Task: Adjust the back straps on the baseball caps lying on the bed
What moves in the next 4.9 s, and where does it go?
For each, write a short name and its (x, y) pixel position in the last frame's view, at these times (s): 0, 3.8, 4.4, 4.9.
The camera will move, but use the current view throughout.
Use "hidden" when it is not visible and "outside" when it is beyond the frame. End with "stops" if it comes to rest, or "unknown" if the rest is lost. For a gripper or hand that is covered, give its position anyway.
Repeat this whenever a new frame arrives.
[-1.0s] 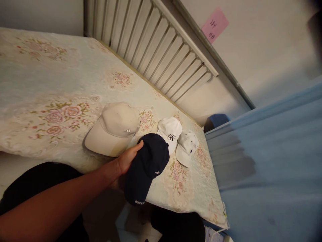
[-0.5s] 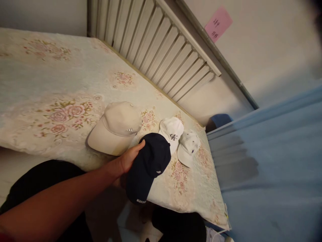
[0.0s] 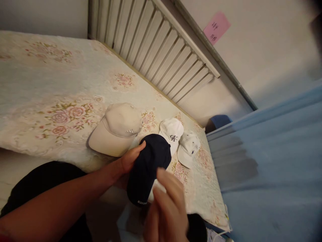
navy baseball cap: (149, 165) (157, 160) (149, 165) (147, 165)

